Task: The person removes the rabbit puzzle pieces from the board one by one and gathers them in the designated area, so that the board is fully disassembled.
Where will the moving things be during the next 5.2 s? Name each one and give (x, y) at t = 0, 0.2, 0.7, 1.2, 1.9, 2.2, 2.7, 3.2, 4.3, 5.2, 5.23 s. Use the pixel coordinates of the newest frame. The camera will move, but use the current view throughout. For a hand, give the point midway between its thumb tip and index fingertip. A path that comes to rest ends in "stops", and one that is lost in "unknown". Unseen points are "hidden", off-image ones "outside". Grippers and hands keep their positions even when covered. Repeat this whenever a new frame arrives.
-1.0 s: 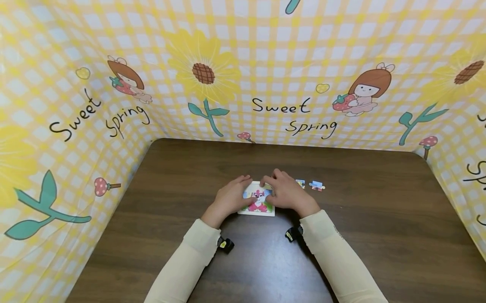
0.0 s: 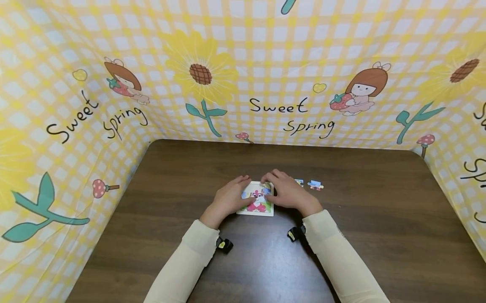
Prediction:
blue and yellow corner puzzle piece: (267, 186) (267, 185) (268, 185) (288, 186) (335, 191) stops
right hand: (255, 189) (255, 189) (256, 187) (278, 186) (323, 189) (324, 188) (322, 188) (322, 188) (317, 178) (270, 176) (268, 177)

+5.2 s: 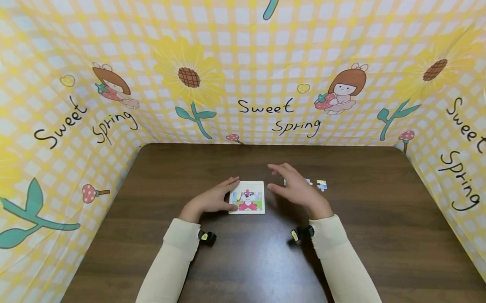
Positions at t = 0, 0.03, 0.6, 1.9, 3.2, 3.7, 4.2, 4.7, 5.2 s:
right hand: (260, 175) (258, 176) (240, 184) (236, 194) stops

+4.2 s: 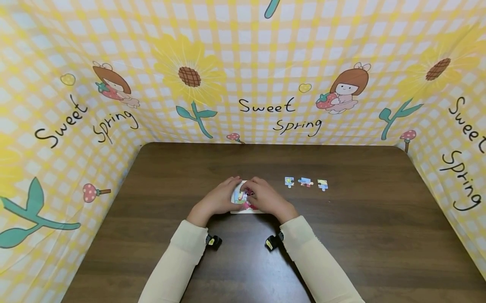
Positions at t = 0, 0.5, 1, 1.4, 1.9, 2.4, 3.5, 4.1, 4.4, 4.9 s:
blue edge puzzle piece with yellow stripe: (238, 196) (239, 196) (239, 196) (239, 195) (239, 195) (242, 192) (285, 197) (290, 197) stops
right hand: (237, 193) (237, 193) (236, 193) (235, 193) (235, 191) (238, 188) (280, 194) (285, 195) stops

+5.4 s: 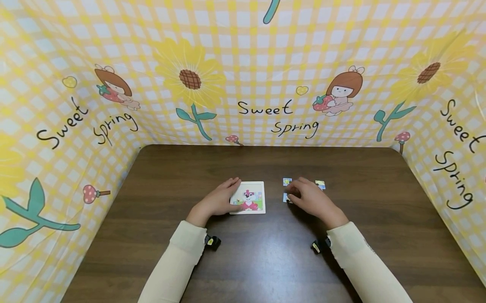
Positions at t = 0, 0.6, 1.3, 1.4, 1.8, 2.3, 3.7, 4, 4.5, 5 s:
right hand: (279, 192) (261, 183) (242, 187) (242, 187) (241, 190) stops

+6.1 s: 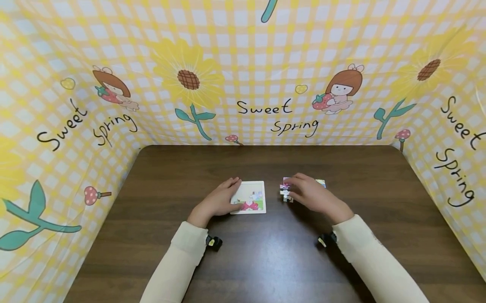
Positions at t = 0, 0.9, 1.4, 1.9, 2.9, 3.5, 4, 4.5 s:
pink rabbit face puzzle piece: (286, 192) (306, 197) (306, 196) (306, 197) hidden (307, 196) stops
right hand: (277, 188) (298, 194) (297, 194) (298, 194) (279, 185) (252, 182) (248, 190) (249, 195)

